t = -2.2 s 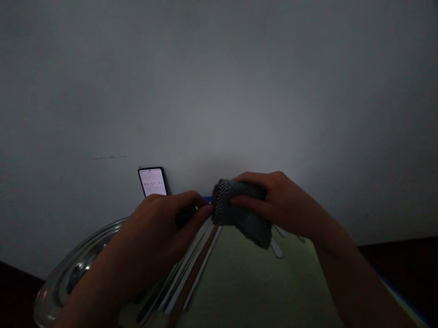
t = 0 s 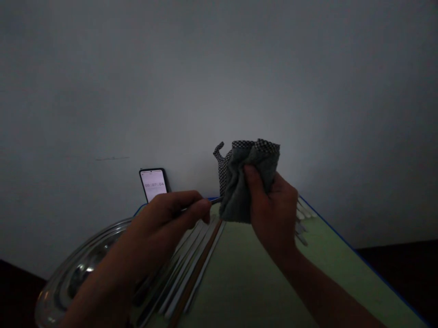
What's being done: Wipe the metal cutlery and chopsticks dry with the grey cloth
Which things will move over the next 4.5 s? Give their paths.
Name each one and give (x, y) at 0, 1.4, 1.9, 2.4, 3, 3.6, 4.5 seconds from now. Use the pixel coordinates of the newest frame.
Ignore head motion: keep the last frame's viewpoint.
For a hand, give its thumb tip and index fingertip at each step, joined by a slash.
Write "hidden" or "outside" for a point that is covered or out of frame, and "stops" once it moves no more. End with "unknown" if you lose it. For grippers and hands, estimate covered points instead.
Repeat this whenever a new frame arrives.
grey cloth with checkered trim: (246, 179) (241, 244) (261, 206) (260, 166) (257, 194) (227, 235) (236, 184)
square-bowled metal spoon: (216, 201) (199, 223) (216, 209) (230, 214) (214, 219) (200, 224) hidden
left hand: (211, 204)/(208, 225) (202, 232)/(198, 245) (190, 226)/(200, 220) (214, 252)/(213, 276) unknown
right hand: (247, 167)/(240, 178) (223, 242)/(217, 243) (256, 203)/(246, 202) (265, 153)/(247, 160) (248, 190)/(240, 181) (223, 232)/(223, 237) (238, 170)/(225, 172)

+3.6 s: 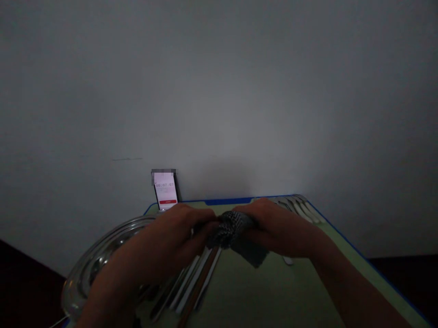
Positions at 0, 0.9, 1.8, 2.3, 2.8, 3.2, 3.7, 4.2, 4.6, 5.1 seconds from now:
grey cloth with checkered trim: (240, 235) (248, 186) (259, 181) (248, 190) (255, 200) (261, 185) (255, 203) (256, 200) (264, 216) (263, 217)
square-bowled metal spoon: (214, 223) hidden (226, 201) (222, 204) (231, 202) (229, 205) (231, 202) (230, 202) (234, 208) (234, 207)
left hand: (217, 227)/(213, 242) (241, 216)/(228, 242) (230, 204)/(220, 226) (227, 205)/(220, 222) (225, 210)/(216, 230) (229, 206)/(217, 230) (225, 209)/(215, 228) (224, 206)/(212, 229) (229, 214)/(215, 235) (228, 212)/(211, 235)
right hand: (236, 232)/(235, 237) (251, 173)/(236, 174) (267, 171)/(249, 168) (245, 180)/(238, 181) (247, 190)/(243, 195) (255, 180)/(248, 192) (249, 192)/(242, 196) (249, 187)/(247, 200) (254, 202)/(258, 219) (250, 206)/(253, 214)

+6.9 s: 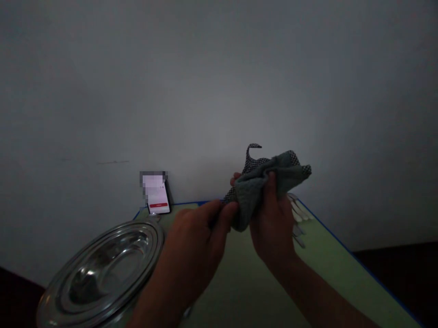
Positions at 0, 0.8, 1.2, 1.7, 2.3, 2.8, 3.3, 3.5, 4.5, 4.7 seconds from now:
grey cloth with checkered trim: (264, 183) (247, 188) (240, 194) (251, 232) (253, 226) (236, 212) (240, 229) (258, 226) (244, 223) (232, 210)
square-bowled metal spoon: hidden (245, 190) (238, 181) (208, 207) (213, 208) (215, 209) (219, 216) (222, 218) (221, 218) (211, 213)
left hand: (233, 209)/(230, 231) (232, 236)/(231, 252) (214, 202)/(201, 221) (189, 187)/(192, 202) (192, 187)/(193, 205) (201, 192)/(202, 228) (215, 225)/(218, 218) (202, 222)/(208, 215) (217, 230)/(222, 207) (219, 221)/(218, 219)
right hand: (269, 176)/(243, 176) (254, 174)/(232, 181) (237, 183)/(230, 194) (237, 225)/(229, 228) (245, 222)/(241, 225) (246, 209)/(235, 209) (232, 226)/(225, 228) (246, 221)/(241, 227) (228, 215)/(233, 225) (220, 206)/(225, 215)

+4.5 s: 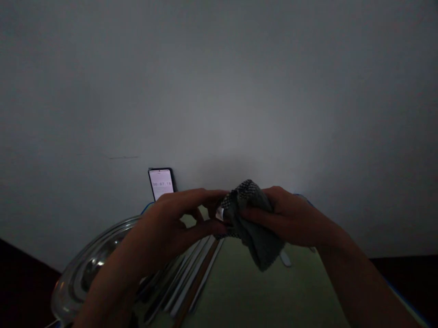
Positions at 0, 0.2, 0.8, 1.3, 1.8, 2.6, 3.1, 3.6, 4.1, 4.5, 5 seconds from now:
grey cloth with checkered trim: (253, 222) (240, 209) (267, 219) (226, 217) (249, 225) (272, 227) (261, 223) (244, 235) (248, 225) (243, 234) (255, 220)
square-bowled metal spoon: (229, 216) (218, 211) (228, 197) (210, 202) (212, 203) (215, 206) (209, 200) (210, 203) (210, 206) (217, 213) (212, 206)
left hand: (225, 228)/(230, 206) (227, 219)/(225, 217) (199, 202)/(202, 176) (214, 200)/(217, 201) (231, 230)/(235, 189) (192, 211)/(195, 184) (190, 190)/(189, 175) (227, 198)/(223, 212) (193, 187)/(192, 201) (206, 194)/(207, 213) (200, 195)/(199, 193)
right hand: (236, 214)/(241, 224) (228, 204)/(232, 213) (251, 212)/(247, 216) (235, 216)/(227, 212) (231, 213)/(237, 224) (247, 219)/(246, 224) (239, 215)/(239, 221) (227, 225)/(230, 230) (237, 217)/(236, 220) (227, 223)/(231, 228) (239, 212)/(235, 215)

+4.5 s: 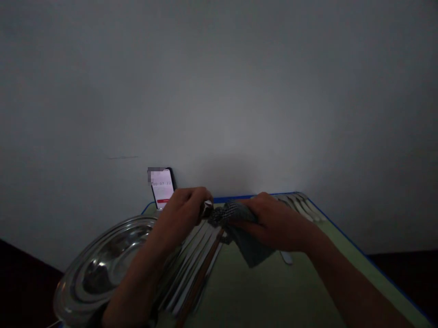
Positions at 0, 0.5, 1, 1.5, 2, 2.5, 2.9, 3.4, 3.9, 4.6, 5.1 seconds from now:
grey cloth with checkered trim: (244, 232) (257, 217) (245, 233) (277, 224) (255, 220) (262, 236) (249, 231) (268, 235) (250, 247) (248, 274) (248, 274)
square-bowled metal spoon: (218, 211) (213, 204) (207, 219) (227, 209) (223, 202) (227, 219) (224, 219) (221, 220) (197, 206) (275, 182) (286, 208)
left hand: (206, 193)/(208, 212) (201, 194)/(200, 191) (229, 233)/(231, 209) (208, 221)/(210, 193) (210, 202)/(213, 178) (217, 229)/(225, 190) (235, 239)/(236, 213) (199, 227)/(201, 198) (178, 191)/(174, 176) (240, 204)/(236, 205) (267, 217)/(261, 204)
right hand: (229, 222)/(232, 227) (241, 210)/(236, 213) (227, 221)/(232, 230) (255, 216)/(259, 224) (239, 210)/(237, 216) (241, 227)/(235, 226) (228, 217)/(233, 230) (246, 234)/(244, 235) (238, 248)/(236, 239) (281, 190)/(276, 191) (287, 210)/(289, 215)

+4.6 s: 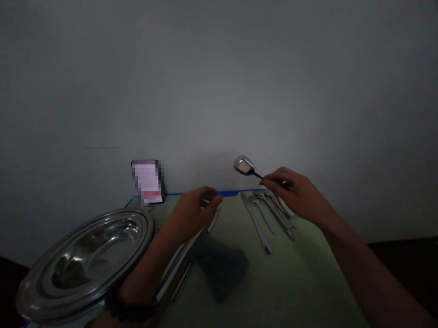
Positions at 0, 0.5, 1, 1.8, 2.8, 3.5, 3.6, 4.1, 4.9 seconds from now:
grey cloth with checkered trim: (220, 266) (220, 266) (220, 266) (220, 266) (220, 266) (226, 269) (226, 269) (225, 270) (236, 261)
square-bowled metal spoon: (259, 177) (270, 203) (263, 211) (260, 211) (257, 205) (257, 211) stops
round-bowled metal spoon: (158, 222) (158, 222) (158, 222) (158, 222) (158, 222) hidden hidden hidden (193, 242)
left hand: (224, 198)/(221, 199) (252, 212)/(247, 199) (258, 213)/(252, 197) (250, 209)/(245, 199) (245, 205)/(242, 201) (201, 220)/(186, 211) (200, 219)/(184, 212) (192, 227)/(185, 224) (199, 253)/(198, 239)
right hand: (264, 184)/(260, 186) (271, 205)/(272, 210) (265, 208)/(264, 211) (260, 206)/(262, 209) (253, 200)/(255, 200) (231, 265)/(237, 254) (230, 266)/(236, 252) (230, 265)/(236, 253) (237, 253)/(227, 231)

